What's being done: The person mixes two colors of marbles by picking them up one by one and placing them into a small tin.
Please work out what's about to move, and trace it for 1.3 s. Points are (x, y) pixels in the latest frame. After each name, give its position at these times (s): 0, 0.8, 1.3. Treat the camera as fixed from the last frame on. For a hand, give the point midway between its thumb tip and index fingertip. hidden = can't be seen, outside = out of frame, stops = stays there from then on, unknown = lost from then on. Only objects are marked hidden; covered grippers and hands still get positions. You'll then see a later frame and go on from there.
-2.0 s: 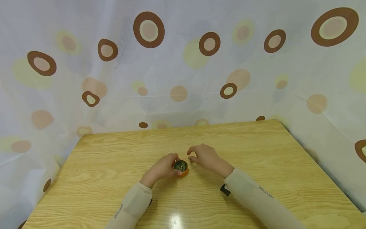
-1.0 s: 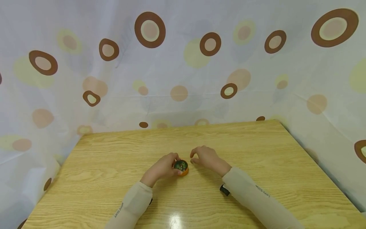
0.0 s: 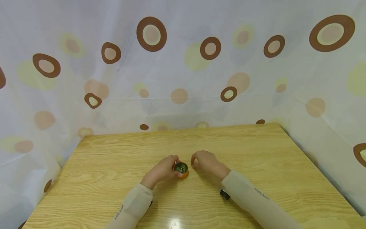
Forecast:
small brown glass marble: (193, 165) (189, 161) (186, 161)

